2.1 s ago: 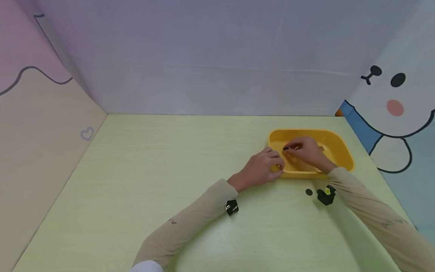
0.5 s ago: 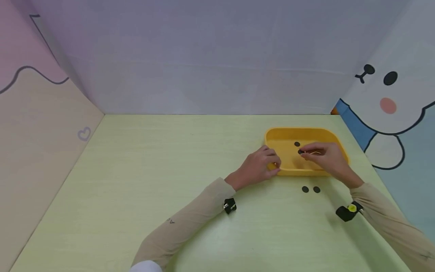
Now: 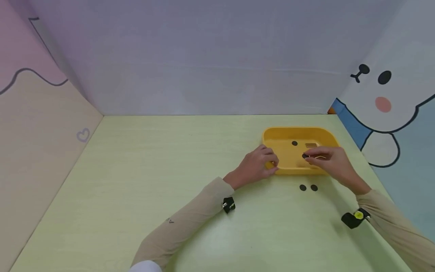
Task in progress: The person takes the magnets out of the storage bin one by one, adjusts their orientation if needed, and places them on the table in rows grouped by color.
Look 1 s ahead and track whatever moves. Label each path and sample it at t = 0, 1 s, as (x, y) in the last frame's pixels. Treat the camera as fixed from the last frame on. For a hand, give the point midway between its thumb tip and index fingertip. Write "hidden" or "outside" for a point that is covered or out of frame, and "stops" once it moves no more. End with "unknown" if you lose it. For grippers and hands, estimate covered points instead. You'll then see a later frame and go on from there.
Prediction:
round black magnet: (305, 156) (318, 163)
right hand: (304, 157) (317, 164)

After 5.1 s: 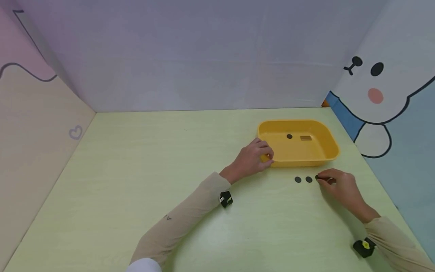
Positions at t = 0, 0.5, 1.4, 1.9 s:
right hand: (317, 179) (319, 180) (325, 163) (322, 151)

